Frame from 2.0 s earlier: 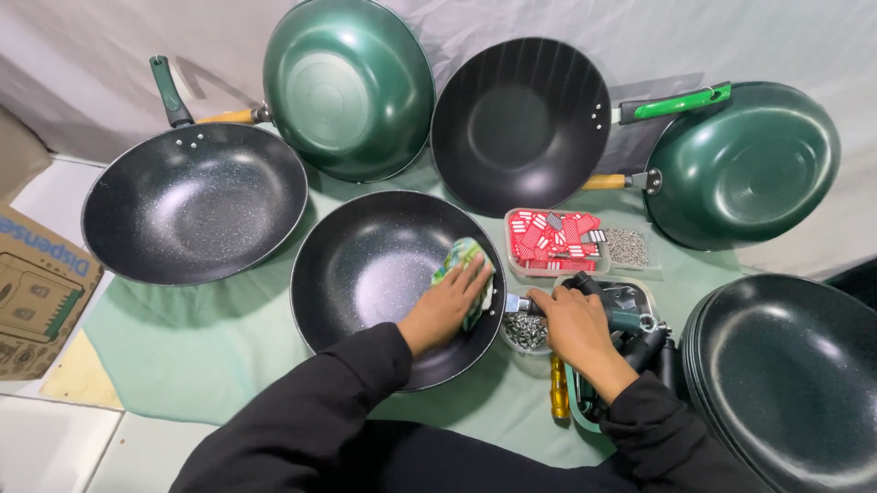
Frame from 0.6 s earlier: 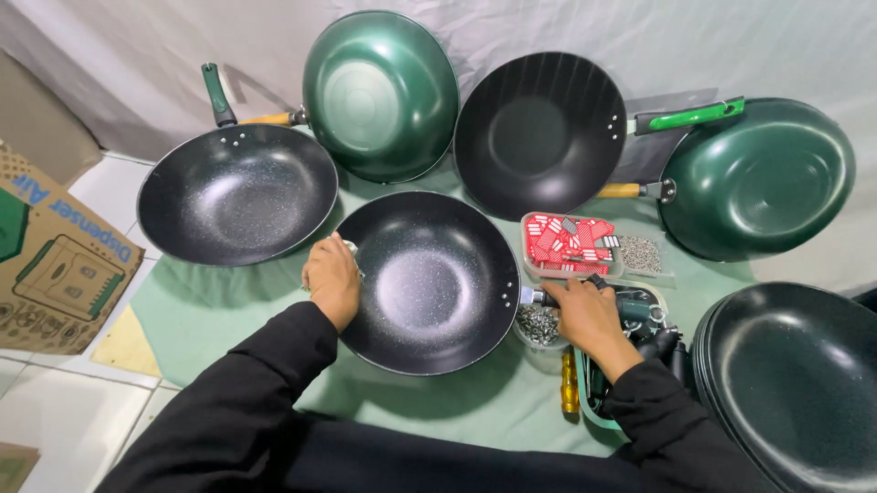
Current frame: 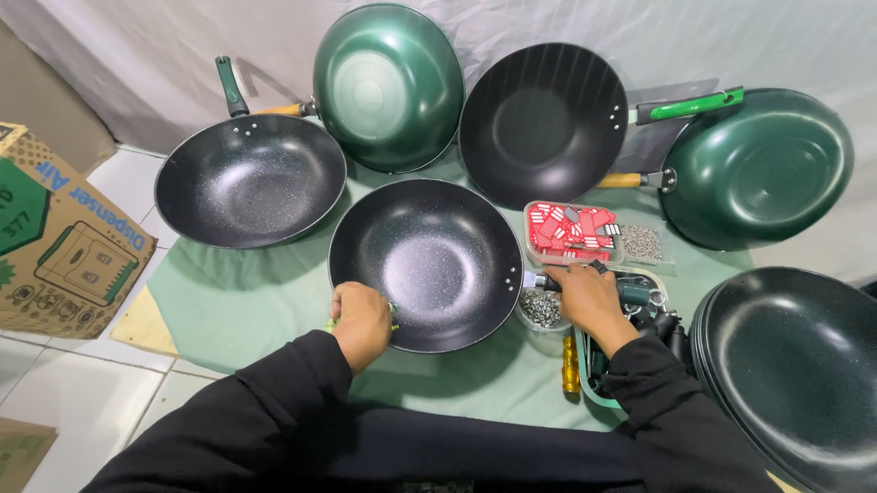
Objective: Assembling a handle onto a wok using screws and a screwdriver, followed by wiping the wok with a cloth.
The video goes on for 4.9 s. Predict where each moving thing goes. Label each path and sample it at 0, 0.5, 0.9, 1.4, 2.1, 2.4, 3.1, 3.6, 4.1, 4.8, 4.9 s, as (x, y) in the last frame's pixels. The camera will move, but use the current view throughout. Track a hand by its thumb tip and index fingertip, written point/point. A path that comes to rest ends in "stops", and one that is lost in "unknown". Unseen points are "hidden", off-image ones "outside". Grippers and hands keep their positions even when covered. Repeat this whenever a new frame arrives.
green and white patterned cloth: (370, 316) (433, 335) (497, 304) (511, 260) (508, 262) (497, 225) (406, 194) (359, 225) (392, 329) (508, 275) (515, 263)
left hand: (376, 319)/(357, 317) (427, 334)/(416, 333) (497, 308)/(479, 307) (506, 272)/(503, 254) (507, 273)/(519, 254) (507, 239)/(525, 224) (414, 195)/(421, 179) (359, 229)/(355, 216) (379, 327)/(372, 324) (492, 285)/(507, 265) (496, 269)/(514, 250)

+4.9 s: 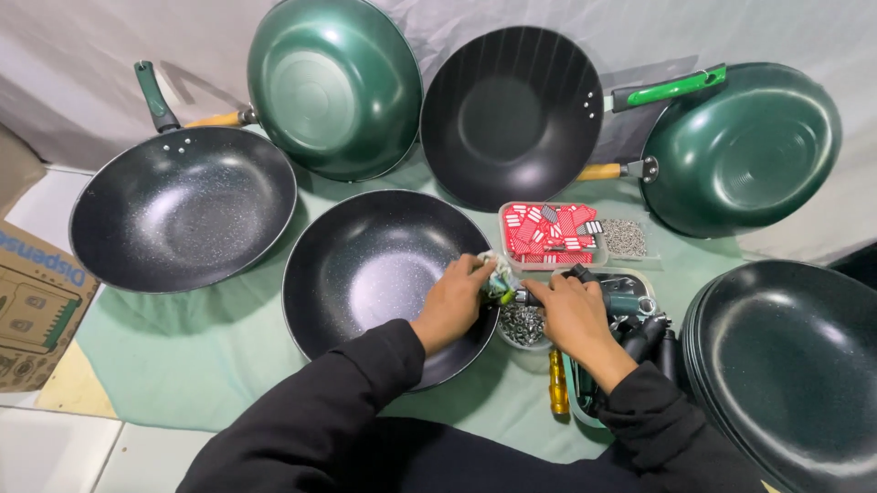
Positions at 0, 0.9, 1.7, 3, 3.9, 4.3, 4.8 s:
green and white patterned cloth: (495, 278) (373, 206) (338, 315) (415, 274) (488, 317) (505, 293) (504, 296)
left hand: (474, 287)/(492, 264) (364, 195)/(363, 183) (326, 306)/(321, 306) (400, 286)/(404, 274) (487, 311)/(486, 291) (494, 299)/(498, 285) (502, 330)/(504, 311)
right hand: (549, 311)/(528, 284) (547, 307)/(526, 285) (542, 309)/(526, 284) (606, 306)/(602, 286) (603, 319)/(604, 297) (611, 328)/(608, 305) (612, 328)/(606, 307)

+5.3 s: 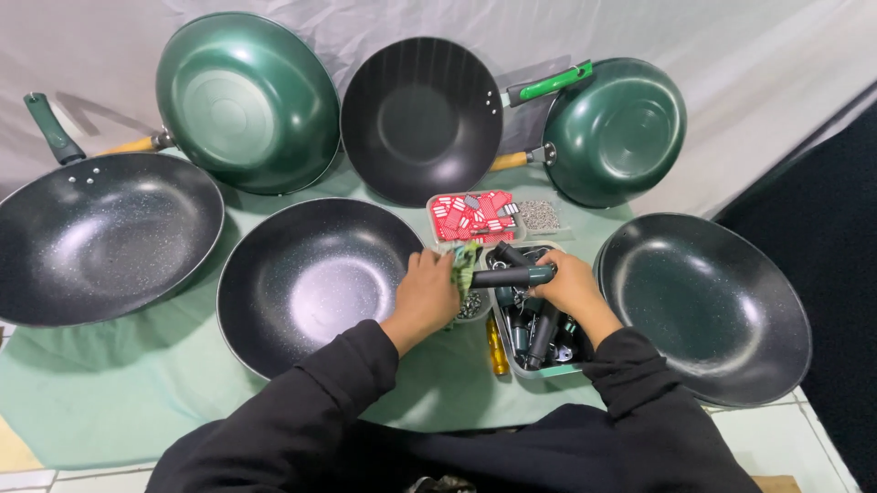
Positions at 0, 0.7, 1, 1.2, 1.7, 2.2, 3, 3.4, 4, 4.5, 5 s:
green and white patterned cloth: (460, 268) (477, 274) (538, 259) (563, 261) (506, 262) (554, 263) (570, 260) (559, 256) (469, 264) (508, 256) (567, 256)
left hand: (447, 287)/(448, 262) (472, 290)/(473, 254) (536, 286)/(542, 249) (561, 283)/(571, 248) (505, 291)/(503, 250) (560, 285)/(566, 258) (576, 270)/(583, 255) (561, 264)/(560, 245) (475, 272)/(464, 252) (525, 283)/(514, 250) (562, 286)/(575, 253)
right hand: (536, 291)/(540, 269) (568, 286)/(560, 268) (570, 288)/(560, 265) (568, 288)/(561, 266) (560, 291)/(556, 264) (561, 299)/(554, 263) (565, 304)/(558, 272) (562, 300)/(558, 270) (561, 294)/(557, 267) (562, 300)/(557, 266) (564, 305)/(557, 272)

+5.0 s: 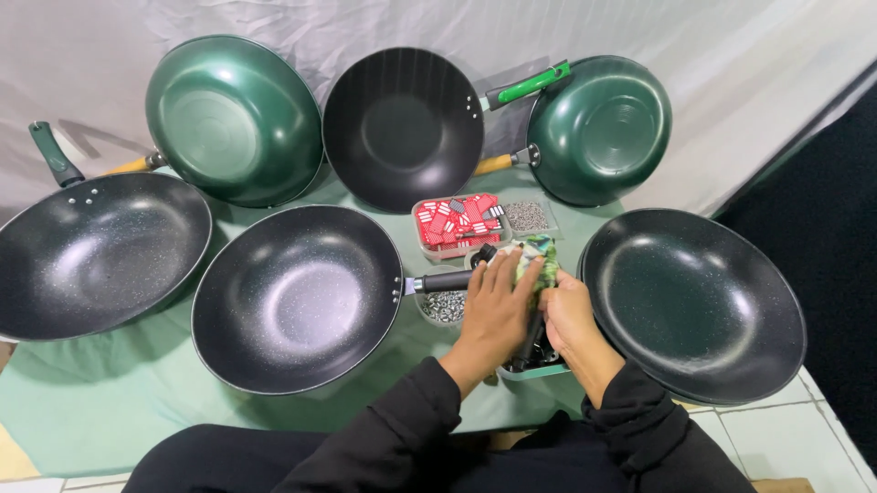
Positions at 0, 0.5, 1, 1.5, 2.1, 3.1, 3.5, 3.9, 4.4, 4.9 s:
green and white patterned cloth: (533, 262) (439, 268) (428, 268) (435, 270) (533, 259) (429, 270) (438, 267) (514, 249) (510, 257) (434, 267)
left hand: (530, 291)/(541, 258) (441, 289)/(436, 259) (436, 299)/(415, 273) (445, 303)/(426, 281) (543, 290)/(537, 260) (435, 311)/(426, 284) (448, 307)/(439, 281) (527, 286)/(521, 261) (510, 281)/(508, 258) (439, 301)/(428, 274)
right hand: (542, 310)/(534, 277) (537, 298)/(531, 273) (534, 283)/(533, 276) (538, 278)/(539, 270) (563, 256)/(546, 266) (552, 267)/(541, 274) (565, 261)/(550, 268) (574, 255)/(551, 266) stops

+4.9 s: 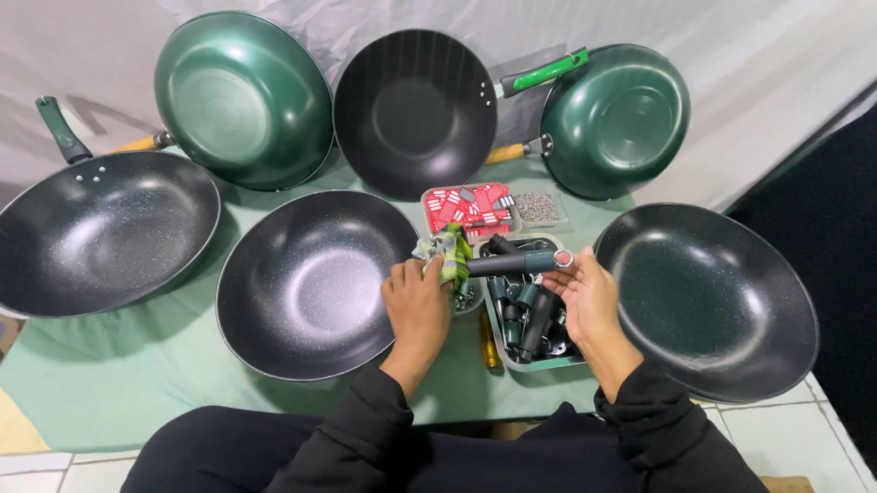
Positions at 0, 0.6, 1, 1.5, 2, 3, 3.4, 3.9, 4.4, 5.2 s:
green and white patterned cloth: (445, 255) (453, 253) (530, 240) (530, 243) (456, 268) (520, 251) (544, 254) (468, 265) (453, 267) (538, 251)
left hand: (450, 289)/(440, 261) (462, 288)/(451, 262) (545, 281)/(537, 248) (523, 270)/(534, 248) (447, 286)/(443, 261) (529, 274)/(524, 255) (546, 275)/(546, 252) (458, 284)/(453, 262) (449, 292)/(437, 274) (557, 270)/(556, 251)

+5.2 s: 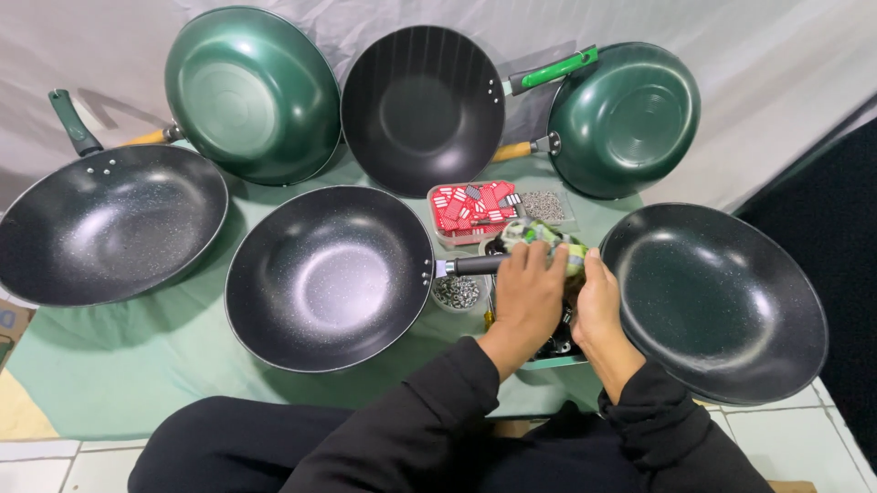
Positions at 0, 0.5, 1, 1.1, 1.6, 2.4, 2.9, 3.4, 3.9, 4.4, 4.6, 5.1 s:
green and white patterned cloth: (545, 248) (516, 255) (464, 264) (463, 263) (457, 261) (546, 246) (541, 250) (462, 255) (439, 262) (456, 337) (452, 333) (454, 367)
left hand: (564, 267)/(564, 247) (514, 272)/(512, 249) (458, 285)/(448, 258) (458, 286)/(446, 260) (458, 289)/(444, 267) (566, 262)/(566, 247) (550, 267)/(553, 255) (455, 280)/(451, 262) (441, 302)/(437, 294) (448, 345)/(439, 346) (447, 340)/(440, 328) (398, 359)/(384, 339)
right hand: (594, 246)/(574, 254) (599, 246)/(566, 258) (599, 247)/(565, 260) (599, 248)/(565, 261) (595, 246)/(565, 257) (596, 246)/(571, 255) (594, 245)/(568, 257) (588, 244)/(553, 259) (573, 245)/(554, 257) (557, 252)/(549, 255) (550, 253)/(549, 256) (543, 258)/(550, 252)

